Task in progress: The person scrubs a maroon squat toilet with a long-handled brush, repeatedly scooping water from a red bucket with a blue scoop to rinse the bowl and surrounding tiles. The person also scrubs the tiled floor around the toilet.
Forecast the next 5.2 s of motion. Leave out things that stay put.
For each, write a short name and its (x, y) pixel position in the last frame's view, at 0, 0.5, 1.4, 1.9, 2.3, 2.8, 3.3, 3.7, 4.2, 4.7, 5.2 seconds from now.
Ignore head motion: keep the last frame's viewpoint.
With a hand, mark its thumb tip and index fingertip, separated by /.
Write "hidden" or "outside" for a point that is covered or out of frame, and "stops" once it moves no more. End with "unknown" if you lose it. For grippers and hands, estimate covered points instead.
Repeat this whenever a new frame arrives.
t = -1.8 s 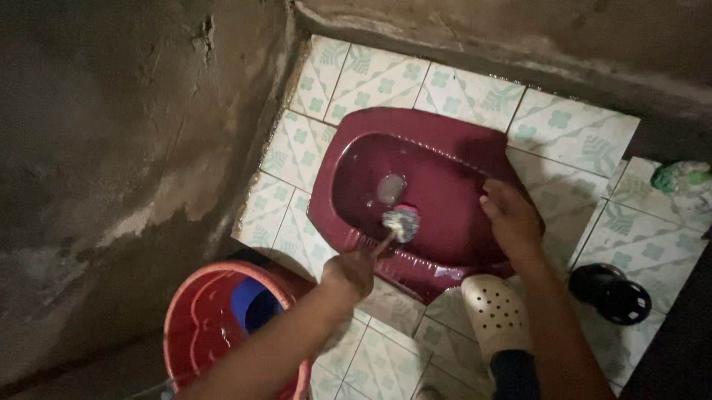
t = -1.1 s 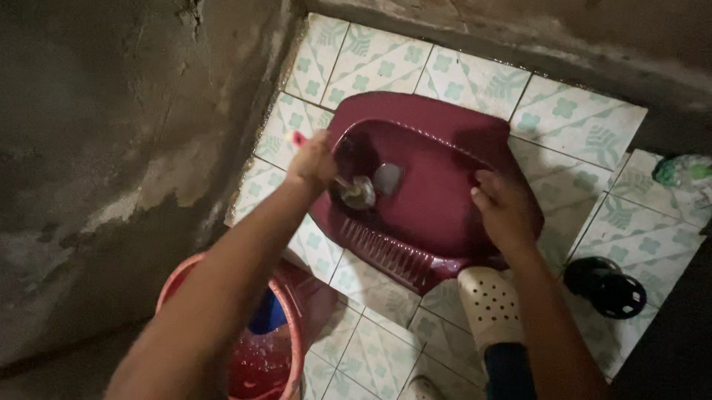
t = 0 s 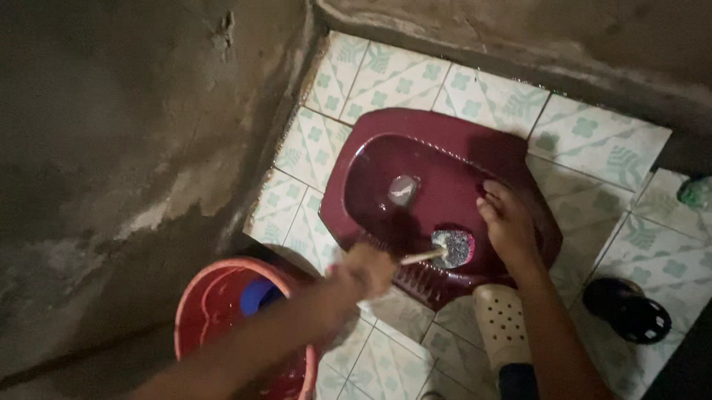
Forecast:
pink and cream toilet brush: (407, 260) (327, 194) (351, 203) (358, 203) (373, 225) (397, 199) (399, 199) (402, 205) (398, 212) (403, 209) (398, 200)
left hand: (369, 279)/(371, 275) (324, 209)/(314, 208) (340, 207)/(337, 206) (348, 210)/(340, 211) (369, 234)/(379, 237) (398, 197)/(406, 204) (407, 202)/(414, 206) (403, 205)/(411, 207) (399, 213)/(404, 215) (407, 201)/(409, 204) (401, 199)/(409, 201)
right hand: (479, 202)/(485, 186) (468, 202)/(474, 184) (446, 205)/(448, 190) (443, 199)/(448, 183) (446, 194)/(449, 180) (443, 195)/(446, 178) (447, 196)/(448, 181) (445, 197)/(445, 181) (441, 201)/(437, 188) (447, 201)/(448, 188) (460, 187)/(459, 188)

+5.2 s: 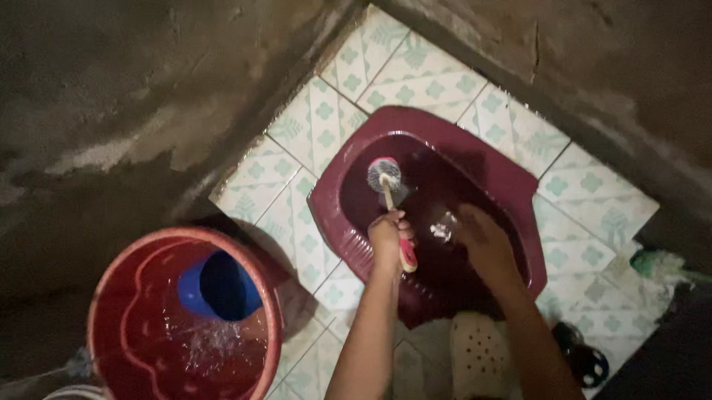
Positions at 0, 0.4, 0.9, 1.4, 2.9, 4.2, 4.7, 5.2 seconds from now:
pink and cream toilet brush: (392, 209) (400, 202) (405, 211) (397, 243) (399, 280) (460, 298) (432, 297) (395, 278)
blue plastic water scoop: (219, 287) (219, 287) (219, 287) (219, 287) (265, 386) (199, 356) (237, 335) (292, 346)
left hand: (396, 209)/(402, 213) (406, 206)/(406, 213) (408, 190)/(413, 195) (365, 251)/(371, 258) outside (214, 387)/(210, 379) (230, 367)/(228, 358) outside
right hand: (467, 216)/(461, 215) (463, 221)/(461, 215) (446, 221)/(445, 214) (404, 266)/(395, 264) (385, 292)/(381, 294) (483, 334)/(491, 331) (440, 330)/(447, 330) (380, 307)/(383, 303)

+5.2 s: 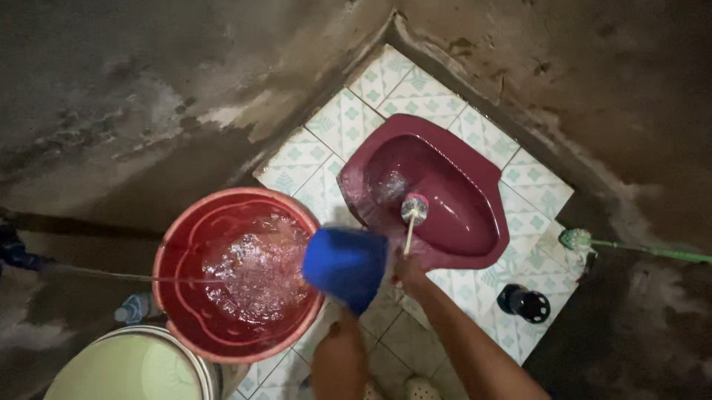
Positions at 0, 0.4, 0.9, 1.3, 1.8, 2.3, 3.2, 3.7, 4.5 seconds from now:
pink and cream toilet brush: (408, 239) (440, 249) (455, 253) (466, 268) (503, 254) (541, 239) (512, 208) (486, 189) (468, 171)
blue plastic water scoop: (345, 269) (396, 216) (256, 243) (262, 243) stops
left hand: (350, 330)/(345, 310) (392, 283)/(388, 268) (282, 267)/(251, 266) (466, 273)/(470, 285) (483, 286)/(482, 265) (524, 272)/(517, 254) (491, 235)/(493, 208) (474, 205)/(470, 193) (462, 202)/(452, 205)
right hand: (397, 261)/(397, 260) (444, 262)/(439, 264) (462, 265)/(460, 272) (457, 283)/(451, 286) (560, 298)/(588, 288) (558, 320)/(580, 317) (552, 320)/(564, 314) (547, 320)/(557, 315) (550, 255)/(573, 236)

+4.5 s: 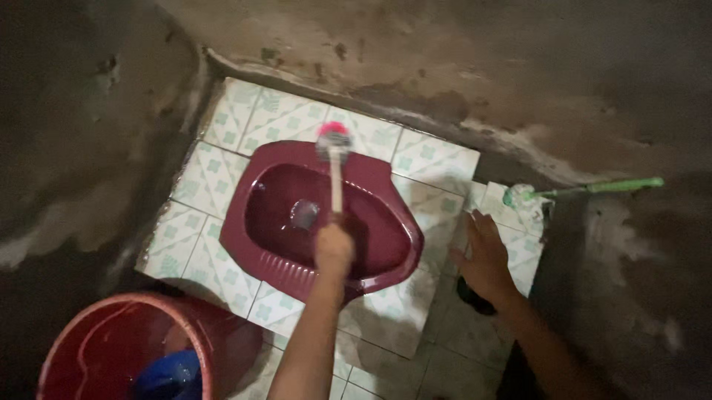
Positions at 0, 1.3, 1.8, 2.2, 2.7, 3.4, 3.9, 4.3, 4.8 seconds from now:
pink and cream toilet brush: (336, 194) (255, 165) (263, 122) (257, 114) (235, 165) (262, 162) (257, 147) (191, 192) (190, 185)
left hand: (341, 232)/(340, 235) (229, 171)/(227, 175) (248, 132)/(254, 123) (245, 119)/(249, 116) (223, 189)/(221, 160) (252, 183)/(254, 190) (240, 172)/(244, 155) (188, 212)/(183, 203) (196, 208)/(196, 208)
right hand: (452, 250)/(470, 216) (390, 197)/(403, 173) (395, 139)/(415, 117) (389, 125)/(407, 111) (373, 126)/(387, 114) (351, 128)/(347, 113) (345, 119)/(350, 108) (294, 119)/(301, 107) (277, 134)/(280, 115)

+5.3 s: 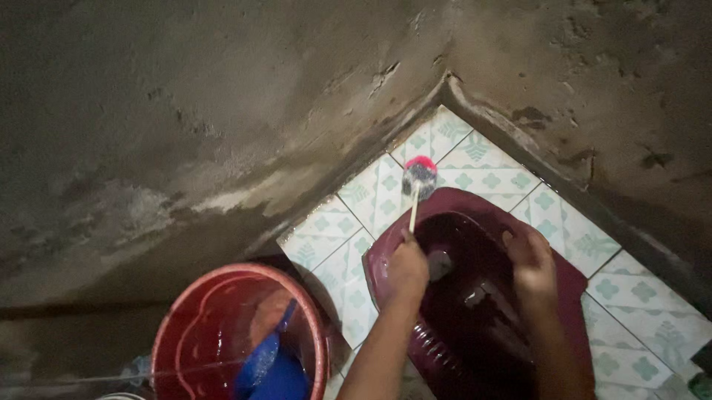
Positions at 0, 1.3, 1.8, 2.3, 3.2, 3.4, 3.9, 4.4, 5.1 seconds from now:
pink and cream toilet brush: (413, 220) (411, 215) (430, 178) (401, 199) (350, 336) outside (353, 378) outside outside
left hand: (405, 248)/(401, 249) (410, 240)/(403, 228) (421, 196)/(416, 189) (399, 210)/(393, 214) (355, 377)/(353, 376) outside outside outside outside
right hand: (510, 264)/(515, 226) (517, 248)/(521, 234) (530, 225)/(535, 211) (515, 220)/(520, 211) outside/(514, 377) outside outside outside outside

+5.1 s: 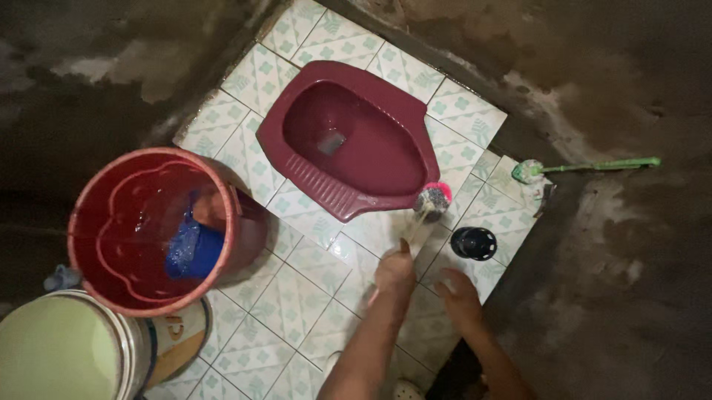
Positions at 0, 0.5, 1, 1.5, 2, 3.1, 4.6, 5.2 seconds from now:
pink and cream toilet brush: (407, 239) (363, 259) (425, 267) (461, 244) (450, 321) (434, 320) (417, 306) (417, 303)
left hand: (409, 259)/(397, 246) (355, 283)/(349, 260) (425, 286)/(426, 274) (411, 284)/(417, 275) (374, 332)/(374, 318) (404, 346)/(396, 332) (446, 324)/(444, 328) (441, 324)/(436, 320)
right hand: (439, 285)/(445, 272) (432, 290)/(436, 277) (421, 294)/(419, 291) (463, 266)/(469, 252) (447, 334)/(445, 325) (450, 347)/(443, 342) (442, 352)/(439, 345) (443, 359)/(440, 350)

